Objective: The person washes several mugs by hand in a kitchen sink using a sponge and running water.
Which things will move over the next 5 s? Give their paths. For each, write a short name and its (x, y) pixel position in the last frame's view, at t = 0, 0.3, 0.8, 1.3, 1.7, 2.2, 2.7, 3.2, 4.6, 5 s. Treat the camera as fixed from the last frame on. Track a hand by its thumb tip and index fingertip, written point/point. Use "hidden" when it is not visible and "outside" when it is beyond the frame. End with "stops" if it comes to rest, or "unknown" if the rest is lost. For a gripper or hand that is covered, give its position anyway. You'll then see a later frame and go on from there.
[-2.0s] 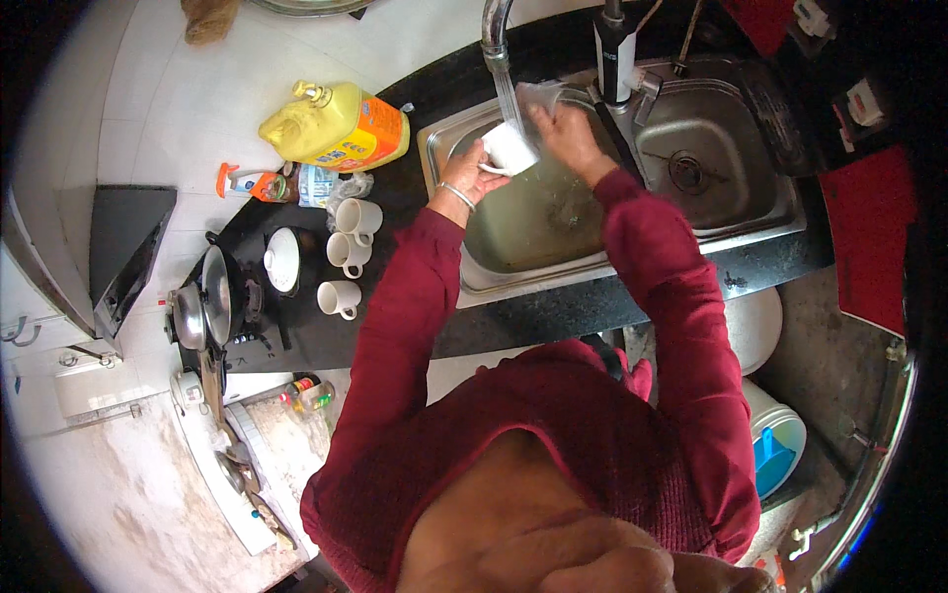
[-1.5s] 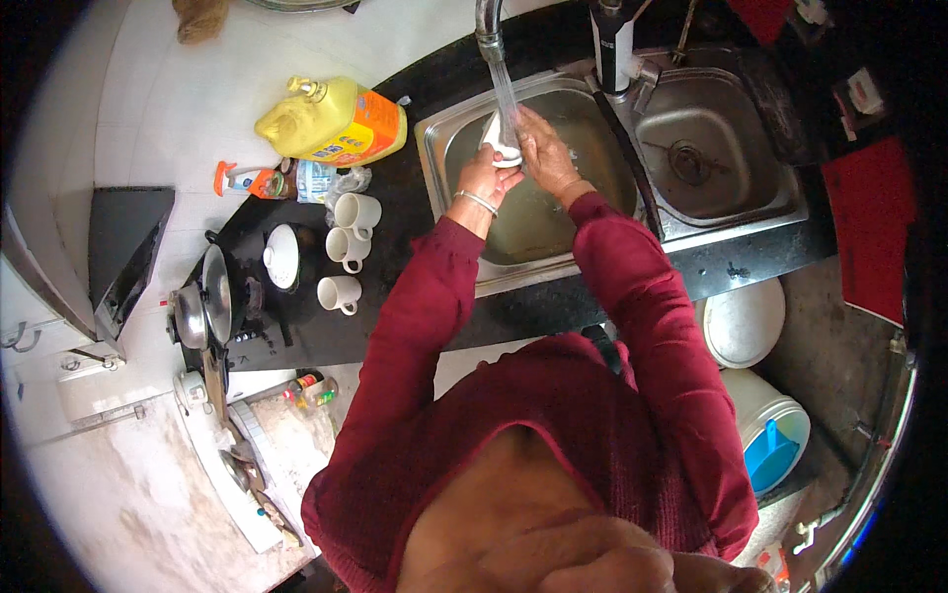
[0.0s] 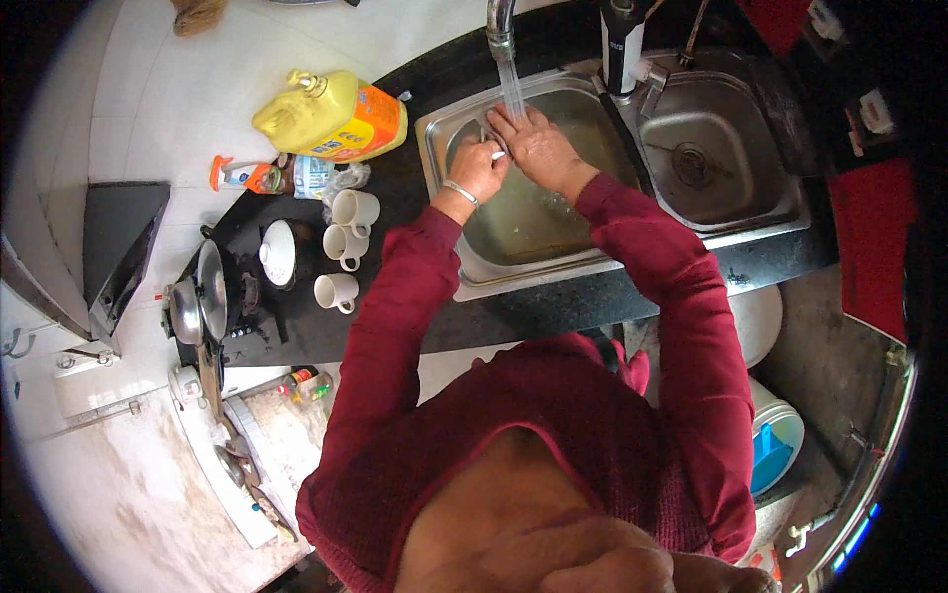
white floral mug: (496, 144) (511, 135) (517, 110) (529, 130) (502, 164) (380, 275) (372, 304) (365, 301) stops
white floral mug: (345, 243) (345, 243) (345, 243) (345, 243) (345, 243) (345, 243) (345, 243) (345, 243) (481, 142) (518, 118)
gray dish sponge: hidden hidden (551, 146) (592, 147) (578, 146) (558, 144) (560, 145) (546, 132) (540, 111) (521, 134)
left hand: (505, 164)/(499, 162) (510, 165)/(502, 161) (497, 132)/(513, 151) (509, 160)/(530, 147) (488, 192)/(505, 190) (389, 286)/(405, 283) (381, 314)/(395, 311) (354, 291)/(348, 285) (461, 159)/(464, 165) (497, 125)/(489, 121)
right hand: (520, 150)/(501, 117) (526, 137)/(522, 128) (561, 120)/(547, 135) (601, 129)/(587, 132) (590, 131)/(575, 131) (571, 127)/(561, 126) (569, 127)/(555, 125) (559, 123)/(548, 118) (543, 123)/(531, 105) (508, 167)/(517, 148)

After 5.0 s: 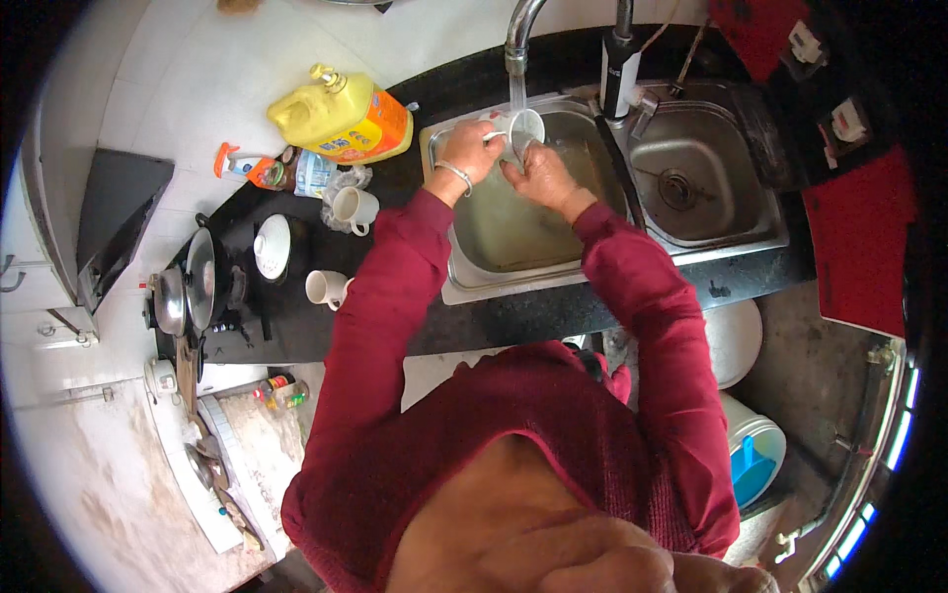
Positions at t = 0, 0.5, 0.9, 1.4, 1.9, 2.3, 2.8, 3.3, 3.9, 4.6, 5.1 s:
white floral mug: (520, 132) (491, 128) (508, 139) (511, 148) (511, 151) (515, 141) (507, 150) (530, 131) (535, 140) (495, 142) (410, 213)
gray dish sponge: (521, 147) (507, 123) (522, 143) (529, 148) (531, 154) (542, 109) hidden hidden hidden (558, 143) (547, 152)
left hand: (501, 136)/(494, 132) (489, 123)/(479, 109) (480, 124)/(501, 130) (482, 126)/(511, 134) (487, 131)/(512, 135) (482, 118)/(493, 129) (500, 137)/(515, 140) (515, 148)/(520, 149) (508, 151)/(516, 159) (480, 173)/(470, 166) (391, 217)/(396, 228)
right hand: (508, 176)/(517, 161) (499, 113)/(494, 133) (512, 166)/(523, 155) (518, 167)/(534, 155) (523, 175)/(530, 160) (521, 127)/(524, 128) (511, 158)/(513, 136) (552, 122)/(530, 119) (561, 119)/(545, 125) (589, 120)/(566, 124) (559, 129)/(544, 132)

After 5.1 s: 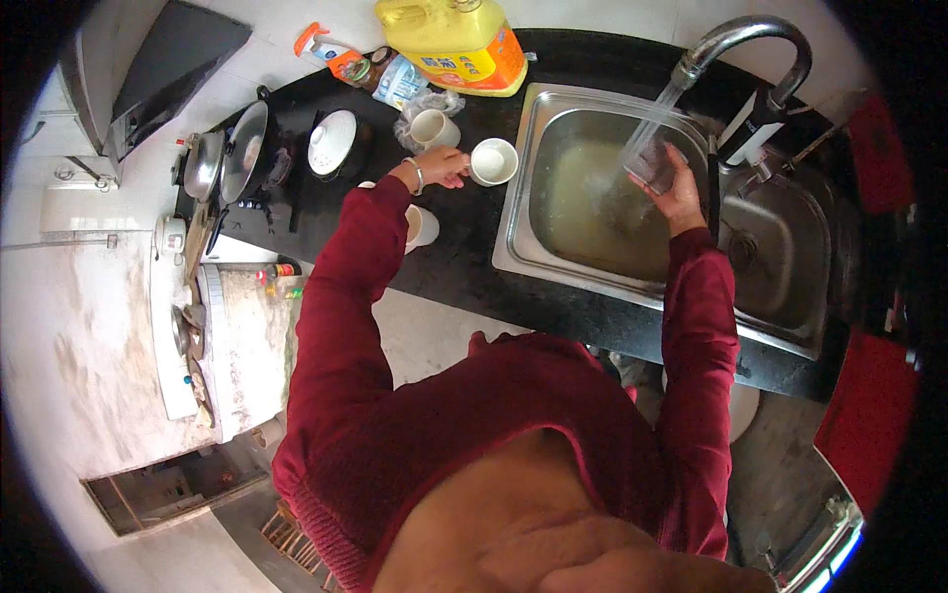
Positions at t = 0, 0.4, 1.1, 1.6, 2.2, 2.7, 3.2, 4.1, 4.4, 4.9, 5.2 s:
white floral mug: (493, 162) (474, 164) stops
white floral mug: (434, 130) (434, 130) (435, 129) (496, 97) (635, 152) (628, 128) (626, 134) (610, 150) (621, 139) (609, 139) (639, 143)
gray dish sponge: (649, 162) (640, 161) (631, 153) (647, 150) (644, 159) hidden hidden (644, 142) (669, 119) (630, 127) (635, 143)
left hand: (469, 157)/(469, 169) (454, 167)/(457, 179) (439, 150)/(439, 151) (478, 108)/(479, 116) (619, 143)/(613, 134) (609, 110)/(614, 103) (602, 113)/(612, 122) (585, 103)/(602, 121) (590, 103)/(592, 121) (596, 130)/(601, 151) (622, 159)/(618, 172)
right hand: (670, 146)/(653, 141) (661, 142)/(647, 136) (659, 142)/(638, 132) (671, 138)/(656, 131) (625, 181)/(633, 165) (607, 141)/(610, 148) (612, 137)/(609, 159) (625, 156)/(633, 165) (654, 113)/(652, 121) (637, 142)/(632, 120) (659, 143)/(637, 129)

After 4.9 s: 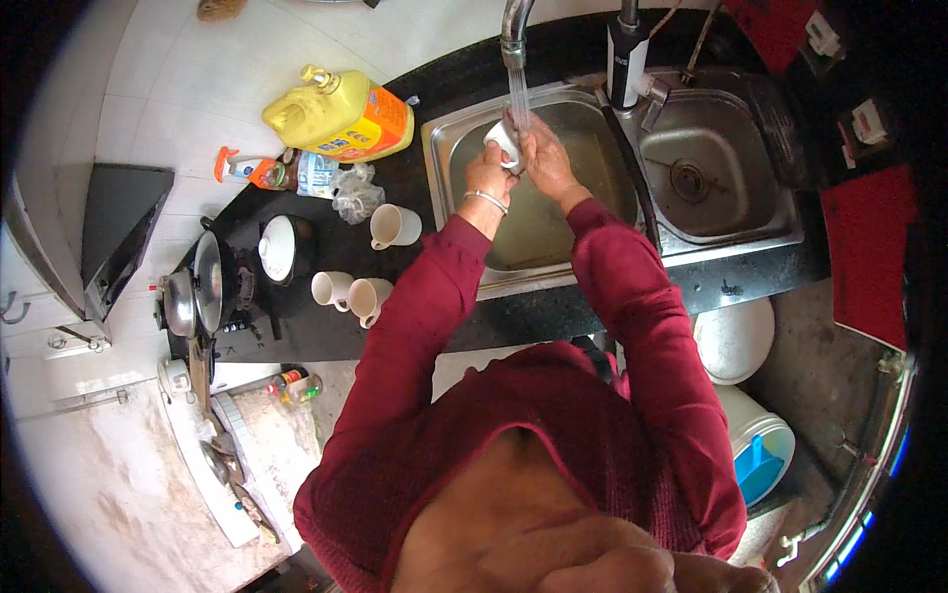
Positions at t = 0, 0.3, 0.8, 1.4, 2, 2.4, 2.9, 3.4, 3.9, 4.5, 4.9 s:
white floral mug: (504, 144) (529, 134) (528, 124) (512, 121) (519, 135) (534, 156) (526, 127) (519, 129) (499, 139) (510, 183) (507, 211)
gray dish sponge: (514, 125) (528, 135) (547, 151) (566, 139) (572, 119) (518, 140) (535, 163) (629, 142) (645, 126) (639, 121) (577, 188)
left hand: (490, 141)/(502, 158) (517, 157)/(522, 171) (514, 148)/(527, 160) (501, 146)/(490, 142) (495, 146)/(506, 162) (517, 166)/(508, 176) (523, 158)/(512, 156) (501, 154)/(493, 148) (494, 166)/(483, 170) (503, 217)/(493, 213) (493, 239)/(483, 234)
right hand: (526, 134)/(514, 116) (552, 123)/(527, 122) (556, 113)/(534, 116) (584, 119)/(571, 125) (592, 109)/(571, 102) (536, 144)/(522, 129) (532, 146)/(522, 148) (638, 120)/(627, 125) (649, 116)/(642, 118) (636, 101)/(623, 103) (578, 189)/(584, 179)

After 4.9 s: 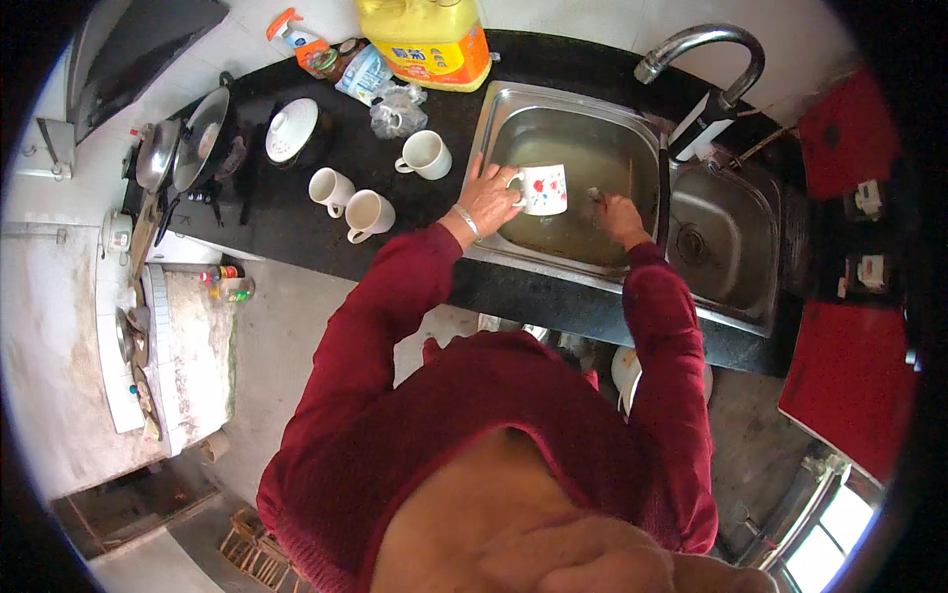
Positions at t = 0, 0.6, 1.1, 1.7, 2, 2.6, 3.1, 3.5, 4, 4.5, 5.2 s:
white floral mug: (369, 213) (369, 213) (369, 213) (369, 213) (369, 213) (369, 213) (378, 201) (379, 190) (375, 175) (379, 152) (383, 149)
white floral mug: (542, 190) (504, 213) (488, 212) (352, 222) (303, 245) (309, 218) (324, 208) stops
gray dish sponge: (598, 202) (564, 78) (547, 65) stops
left hand: (517, 208)/(510, 199) (489, 233)/(486, 249) (476, 239)/(468, 232) (348, 251)/(366, 248) (308, 265)/(324, 259) (327, 221)/(341, 214) (342, 212)/(354, 205) (348, 210)/(356, 205) (352, 209)/(359, 205) stops
right hand: (599, 203)/(607, 198) (565, 73)/(566, 67) (553, 174)/(552, 168) (484, 220)/(480, 223) (413, 233)/(413, 233) (399, 230)/(395, 211) (393, 222)/(388, 205) (401, 213)/(405, 194) (369, 205)/(378, 210) (382, 183)/(421, 164) (388, 168)/(399, 169)

